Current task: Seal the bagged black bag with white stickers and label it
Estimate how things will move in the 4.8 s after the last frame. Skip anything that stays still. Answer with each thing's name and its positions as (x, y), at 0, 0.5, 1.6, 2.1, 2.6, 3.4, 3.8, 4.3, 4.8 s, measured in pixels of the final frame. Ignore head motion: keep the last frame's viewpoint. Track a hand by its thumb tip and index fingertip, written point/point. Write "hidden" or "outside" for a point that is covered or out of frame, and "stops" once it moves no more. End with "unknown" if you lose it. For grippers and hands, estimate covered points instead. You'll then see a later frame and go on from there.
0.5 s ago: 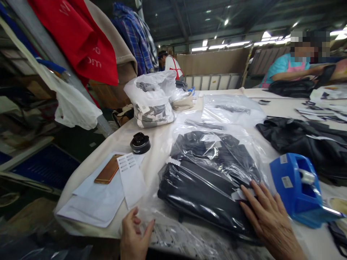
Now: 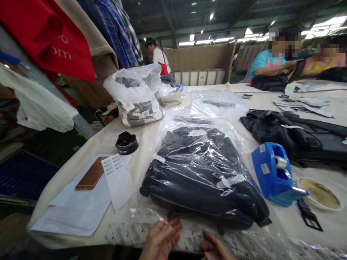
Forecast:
black bag in clear plastic bag: (200, 176) (201, 173) (199, 172) (201, 174) (200, 174) (200, 170) (197, 170) (200, 170) (207, 172)
left hand: (173, 227)/(171, 222) (187, 198)/(190, 200) (192, 201)/(193, 200) (189, 235)/(186, 244) (136, 214)/(142, 208) (132, 214)/(125, 194) (134, 202)/(129, 199) (135, 204)/(130, 197) (132, 203)/(127, 198)

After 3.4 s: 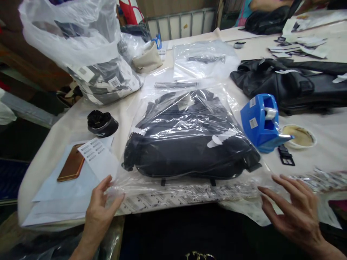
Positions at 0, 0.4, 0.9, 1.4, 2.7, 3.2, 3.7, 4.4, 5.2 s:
black bag in clear plastic bag: (187, 137) (185, 137) (187, 137) (195, 138) (195, 138) (193, 138) (193, 137) (192, 138) (189, 138)
left hand: (123, 192)/(111, 176) (122, 182)/(118, 180) (123, 183)/(117, 178) (119, 183)/(114, 179) (128, 183)/(113, 176) (151, 191)/(144, 189) (177, 189)/(170, 187) (177, 182)/(172, 183) (200, 181)/(194, 185)
right hand: (264, 196)/(261, 191) (263, 189)/(270, 179) (267, 184)/(271, 179) (262, 184)/(270, 178) (261, 183)/(267, 177) (268, 184)/(273, 180) (271, 189)/(274, 188) (272, 186)/(269, 185) (278, 181)/(270, 180)

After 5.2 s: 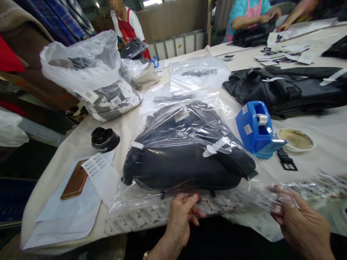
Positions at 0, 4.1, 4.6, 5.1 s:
black bag in clear plastic bag: (185, 148) (180, 152) stops
left hand: (198, 193)/(194, 197) (201, 186)/(204, 156) (197, 184)/(205, 161) (196, 187)/(207, 170)

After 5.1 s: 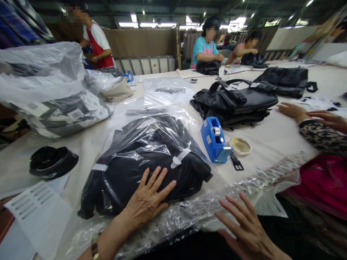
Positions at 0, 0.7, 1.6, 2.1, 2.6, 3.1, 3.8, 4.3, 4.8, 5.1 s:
strip of clear tape: hidden hidden hidden hidden hidden (230, 153) (235, 177) (198, 190) (198, 189) (191, 188)
left hand: (168, 201)/(176, 182) (180, 221)/(176, 208) (169, 191)/(178, 189) (169, 193)/(188, 186) (168, 192)/(188, 187) (169, 192)/(187, 187) (171, 194)/(187, 187) (181, 201)/(187, 190) (184, 203)/(188, 190) (182, 197)/(188, 189)
right hand: (226, 223)/(216, 213) (202, 196)/(203, 203) (206, 182)/(211, 189) (215, 179)/(218, 179) (224, 140)/(225, 148) (232, 159)/(230, 163) (237, 179)/(236, 177) (203, 200)/(208, 208) (204, 194)/(209, 202) (197, 186)/(199, 192)

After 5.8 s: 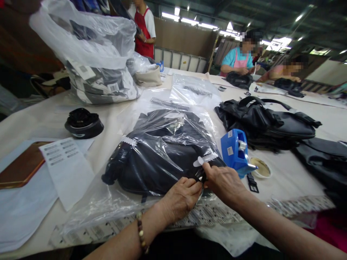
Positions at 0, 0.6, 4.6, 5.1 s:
black bag in clear plastic bag: (167, 153) (169, 153) hidden (175, 157)
strip of clear tape: hidden hidden (257, 173) (253, 179)
right hand: (207, 178)/(205, 171) (210, 208)/(200, 193) (252, 174)/(245, 178) (251, 183)/(251, 187)

